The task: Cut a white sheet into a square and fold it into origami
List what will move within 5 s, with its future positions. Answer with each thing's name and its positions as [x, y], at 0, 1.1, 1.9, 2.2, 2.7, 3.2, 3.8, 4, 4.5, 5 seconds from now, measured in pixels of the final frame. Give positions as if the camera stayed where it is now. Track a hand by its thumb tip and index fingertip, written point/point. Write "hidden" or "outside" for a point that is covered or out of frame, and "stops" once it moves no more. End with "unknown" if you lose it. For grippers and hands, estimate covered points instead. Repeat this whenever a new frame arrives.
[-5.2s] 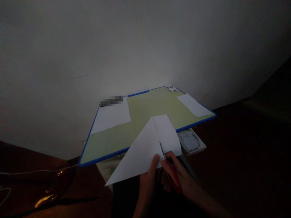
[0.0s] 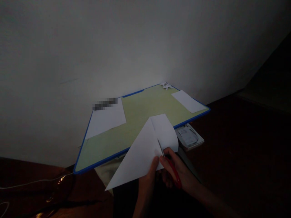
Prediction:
red-handled scissors: [167, 163] [168, 164] [168, 166] [168, 166] [168, 166] [168, 165] [171, 167] [172, 166] [171, 170] [170, 170]
right hand: [158, 158]/[159, 160] [158, 160]/[160, 163] [158, 160]/[161, 165] [158, 159]/[160, 165] [158, 161]/[161, 165] [158, 159]/[161, 165] [161, 162]/[164, 166] [162, 163]/[164, 166] [160, 174]/[163, 170] [160, 175]/[162, 177]

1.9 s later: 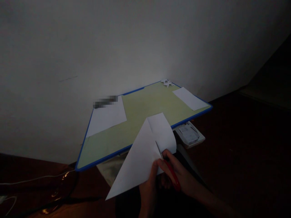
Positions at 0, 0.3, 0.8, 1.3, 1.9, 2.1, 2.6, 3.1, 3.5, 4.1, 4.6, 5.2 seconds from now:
right hand: [157, 160]/[161, 165] [157, 160]/[160, 164] [157, 161]/[161, 165] [157, 159]/[161, 165] [160, 163]/[163, 165] [161, 164]/[163, 166] [159, 174]/[163, 170] [159, 175]/[162, 177] [158, 175]/[163, 179] [159, 174]/[163, 181] [159, 174]/[164, 181] [159, 173]/[166, 183]

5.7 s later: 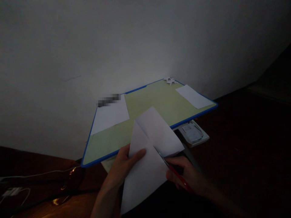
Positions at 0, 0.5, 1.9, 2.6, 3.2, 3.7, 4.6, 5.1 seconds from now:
right hand: [161, 179]/[162, 177] [163, 174]/[161, 175] [160, 176]/[161, 177] [159, 174]/[160, 178] [159, 173]/[161, 179] [159, 171]/[161, 179] [158, 171]/[163, 178] [162, 173]/[160, 172]

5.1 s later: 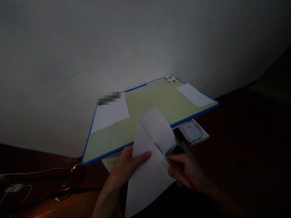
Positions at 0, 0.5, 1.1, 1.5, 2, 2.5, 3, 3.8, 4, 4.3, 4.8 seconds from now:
left hand: [151, 152]/[148, 154] [151, 153]/[149, 154] [152, 153]/[149, 154] [152, 153]/[150, 153] [151, 153]/[149, 153] [152, 153]/[151, 153] [154, 156]/[153, 156] [152, 152]/[151, 160] stops
right hand: [164, 172]/[162, 171] [164, 171]/[160, 171] [171, 173]/[165, 177] [163, 175]/[164, 175] [171, 173]/[162, 173] unknown

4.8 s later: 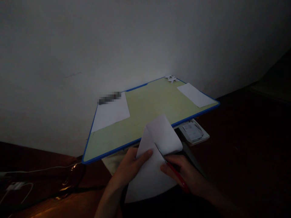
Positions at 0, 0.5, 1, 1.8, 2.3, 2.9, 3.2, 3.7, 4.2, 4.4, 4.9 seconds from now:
right hand: [158, 171]/[158, 175] [158, 171]/[162, 178] [159, 168]/[164, 178] [159, 171]/[160, 177] [159, 170]/[163, 180] [159, 169]/[165, 180] [159, 170]/[164, 179] [159, 170]/[163, 179] [158, 170]/[159, 175] [158, 172]/[159, 174] [166, 181]/[161, 175]

